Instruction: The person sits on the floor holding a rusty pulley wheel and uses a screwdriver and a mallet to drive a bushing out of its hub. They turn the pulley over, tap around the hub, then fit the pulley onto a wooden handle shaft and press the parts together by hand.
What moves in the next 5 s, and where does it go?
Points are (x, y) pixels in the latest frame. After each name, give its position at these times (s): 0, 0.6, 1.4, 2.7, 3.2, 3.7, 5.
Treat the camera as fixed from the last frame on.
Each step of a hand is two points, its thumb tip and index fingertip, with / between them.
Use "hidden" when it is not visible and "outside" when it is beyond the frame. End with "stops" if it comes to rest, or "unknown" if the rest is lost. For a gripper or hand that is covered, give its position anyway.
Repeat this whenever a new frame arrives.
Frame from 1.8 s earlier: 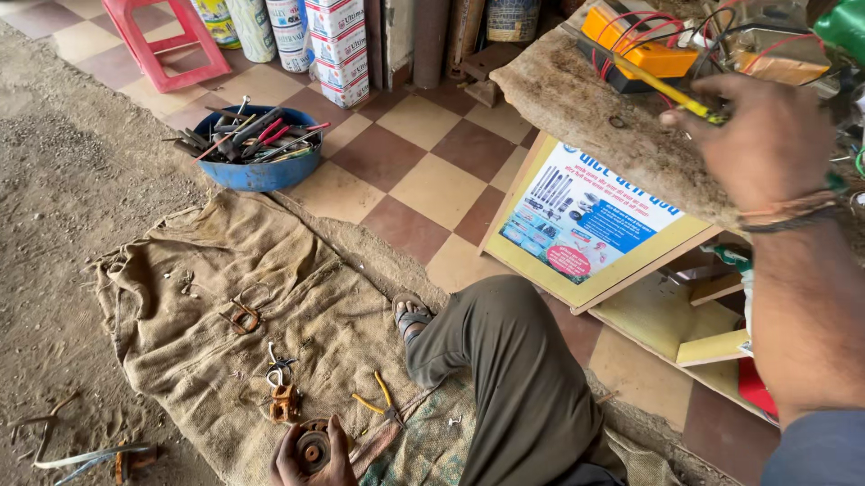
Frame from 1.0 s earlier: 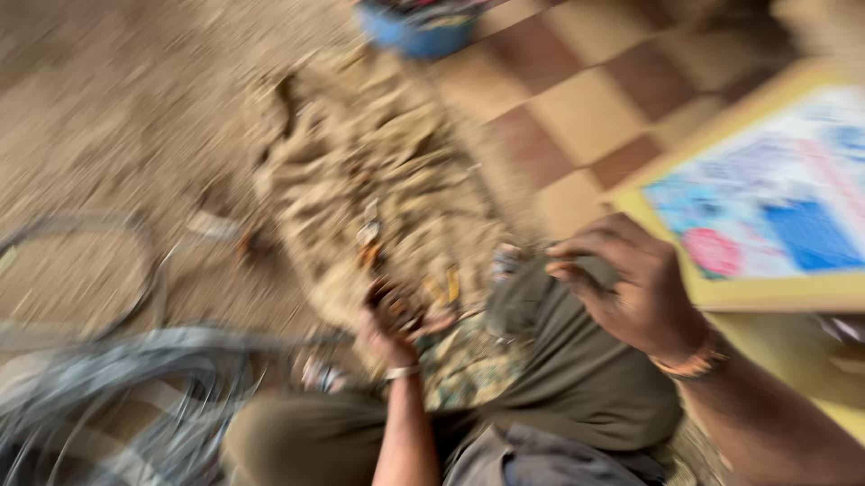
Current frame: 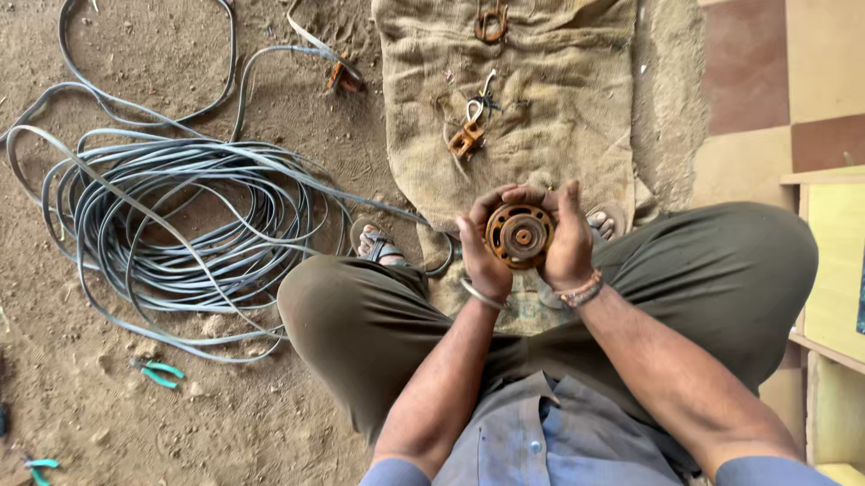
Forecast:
rusty slotted pulley wheel with hub: (520, 235) (513, 238) (512, 242) (492, 238) (501, 238) (510, 238) (508, 248)
small rusty bushing disc: (523, 236) (515, 238) (526, 247) outside outside hidden hidden
left hand: (453, 220)/(504, 189) (443, 228)/(497, 191) (451, 225)/(503, 204) (425, 219)/(473, 200) unknown
right hand: (582, 187)/(515, 200) (574, 200)/(521, 192) (519, 269)/(531, 220) outside outside unknown

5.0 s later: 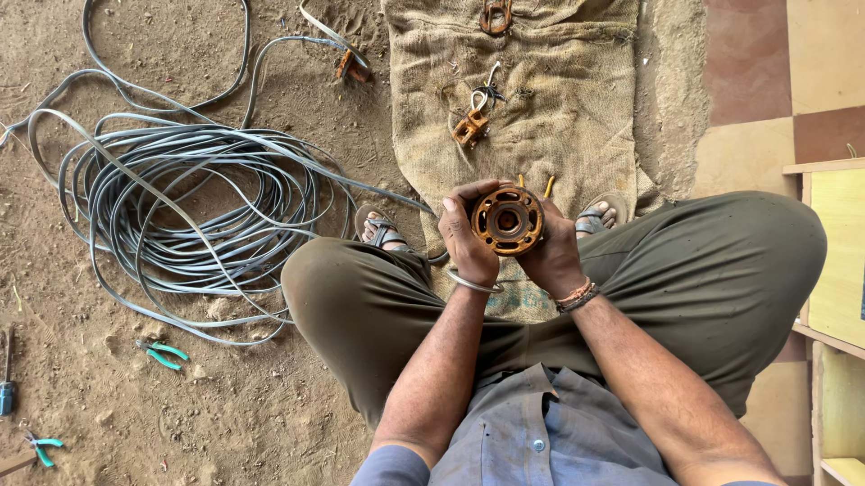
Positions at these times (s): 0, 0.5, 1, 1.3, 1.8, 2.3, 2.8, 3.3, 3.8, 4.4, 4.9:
rusty slotted pulley wheel with hub: (508, 220) (524, 214) (565, 192) (570, 191) (568, 194) (582, 191) (574, 192) (525, 213) (525, 215) (511, 218) (509, 217)
left hand: (445, 201)/(489, 186) (454, 188)/(494, 174) (540, 213)/(534, 180) (551, 212)/(539, 180) (551, 212)/(538, 184) (557, 210)/(548, 183) (550, 212)/(542, 182) (518, 218)/(506, 193) (522, 221)/(509, 194) (513, 225)/(502, 198) (514, 224)/(506, 198)
right hand: (502, 229)/(508, 202) (512, 230)/(523, 205) (538, 210)/(554, 188) (538, 211)/(557, 187) (544, 212)/(559, 191) (547, 212)/(563, 183) (539, 214)/(557, 184) (510, 227)/(524, 203) (512, 230)/(524, 200) (498, 229)/(510, 195) (498, 228)/(510, 195)

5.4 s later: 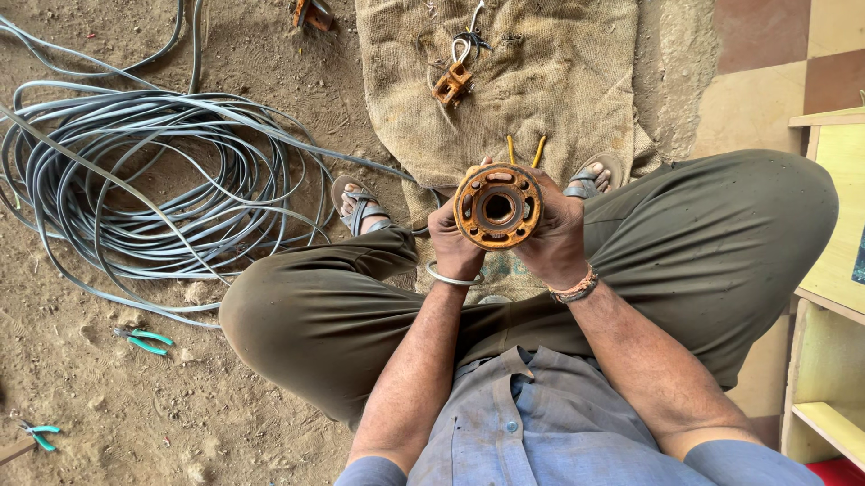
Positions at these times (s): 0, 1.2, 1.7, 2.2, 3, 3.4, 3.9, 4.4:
rusty slotted pulley wheel with hub: (497, 207) (490, 212) (507, 223) (574, 191) (622, 144) (593, 168) (541, 195) (550, 130)
tan cylindrical shaft with metal ends: hidden hidden hidden (487, 194) (489, 194) (480, 195) (440, 183) (462, 190)
left hand: (505, 209)/(490, 172) (504, 202)/(494, 170) (514, 204)/(506, 178) (532, 195)/(520, 155) (533, 188)/(519, 157) (524, 180)/(482, 138) (412, 173)/(436, 123) (426, 183)/(475, 132)
right hand: (486, 219)/(497, 181) (485, 239)/(484, 174) (484, 228)/(497, 187) (523, 215)/(548, 163) (670, 146)/(601, 145) (615, 144)/(574, 158) (545, 167)/(522, 192) (570, 110)/(545, 123)

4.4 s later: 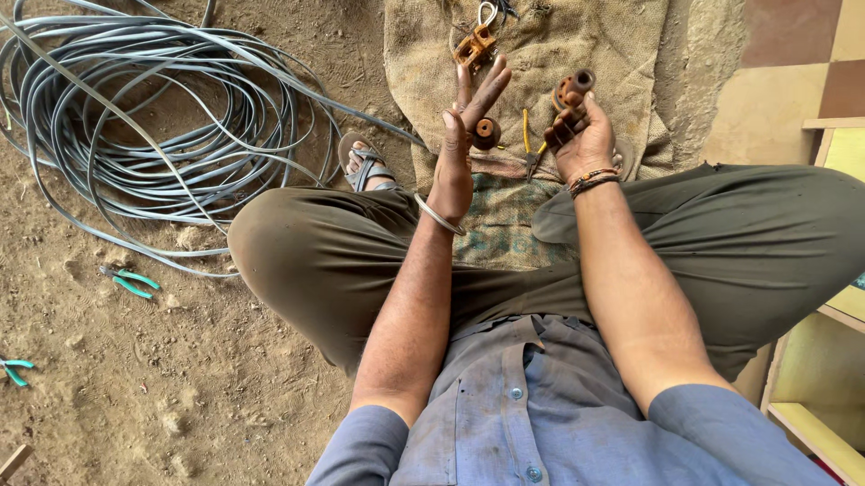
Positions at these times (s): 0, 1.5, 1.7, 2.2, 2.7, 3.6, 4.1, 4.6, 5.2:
tan cylindrical shaft with metal ends: (484, 134) (566, 138) (565, 137) (558, 144) (547, 149) (512, 129) (482, 130) (479, 115) (500, 51)
left hand: (449, 118)/(502, 76) (247, 206)/(328, 99) (248, 206)/(331, 106) (244, 217)/(325, 117) (271, 200)/(351, 108) unknown
right hand: (596, 75)/(569, 87) (661, 151)/(678, 125) (660, 158)/(680, 127) (648, 164)/(669, 134) (621, 168)/(631, 146) (532, 87)/(537, 79) (533, 79)/(541, 66) (525, 74)/(518, 70) (648, 157)/(637, 91)

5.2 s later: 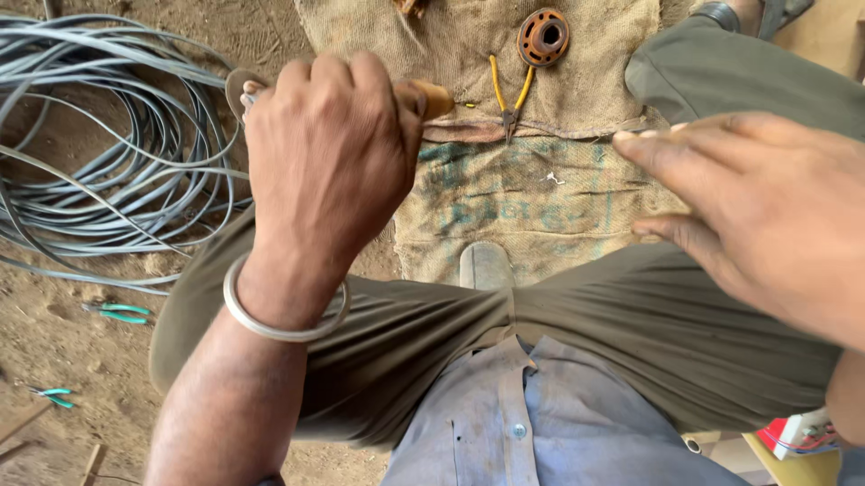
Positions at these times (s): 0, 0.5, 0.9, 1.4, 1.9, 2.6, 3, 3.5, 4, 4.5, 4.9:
rusty slotted pulley wheel with hub: (543, 36) (543, 36) (543, 36) (543, 36) (543, 36) (543, 36) (541, 37) outside outside stops
tan cylindrical shaft with metal ends: (427, 99) (400, 71) (444, 121) (481, 161) (494, 171) (486, 182) (485, 173) (485, 180) (483, 183) (479, 178) (481, 163)
left hand: (412, 82)/(367, 108) (381, 53)/(356, 64) (371, 60)/(369, 89) (596, 245)/(566, 244) (607, 285)/(576, 272) (606, 301)/(575, 287) (587, 290)/(561, 275) (585, 300)/(561, 283) (582, 311)/(557, 295) (567, 308)/(545, 288) (531, 260)/(522, 259)
right hand: (646, 223)/(631, 134) (667, 218)/(651, 135) (658, 214)/(637, 141) (636, 172)/(621, 112) (611, 188)/(591, 125) (556, 125)/(561, 89) (513, 58)/outside outside outside (520, 47)/(526, 42) (517, 5)/(534, 9)

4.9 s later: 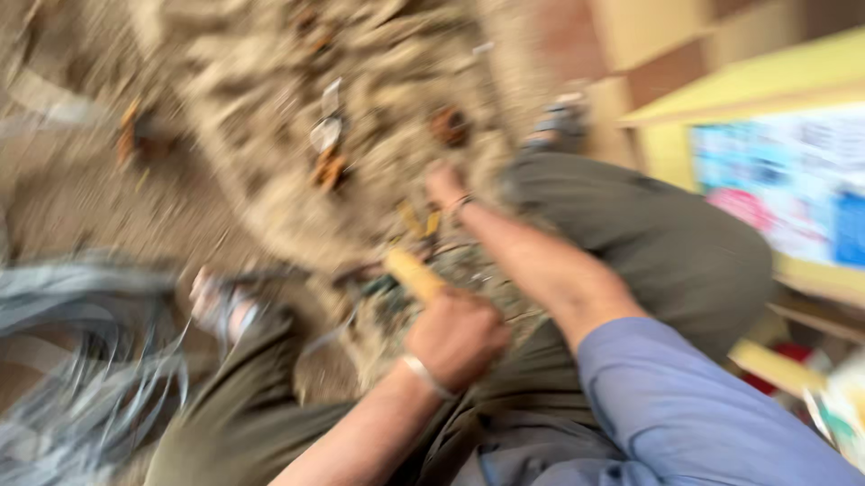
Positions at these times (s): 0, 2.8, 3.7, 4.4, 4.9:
rusty slotted pulley wheel with hub: (449, 127) (449, 127) (449, 127) (452, 135) (491, 47)
tan cylindrical shaft with metal ends: (418, 275) hidden (373, 271) (380, 239) hidden
left hand: (483, 339)/(476, 340) (401, 249)/(380, 247) (435, 292)/(427, 290) (440, 273)/(424, 280) (416, 267)/(404, 270)
right hand: (409, 169)/(422, 168) (778, 339)/(778, 313) (451, 190)/(457, 203) (454, 112)/(430, 131) (522, 19)/(478, 46)

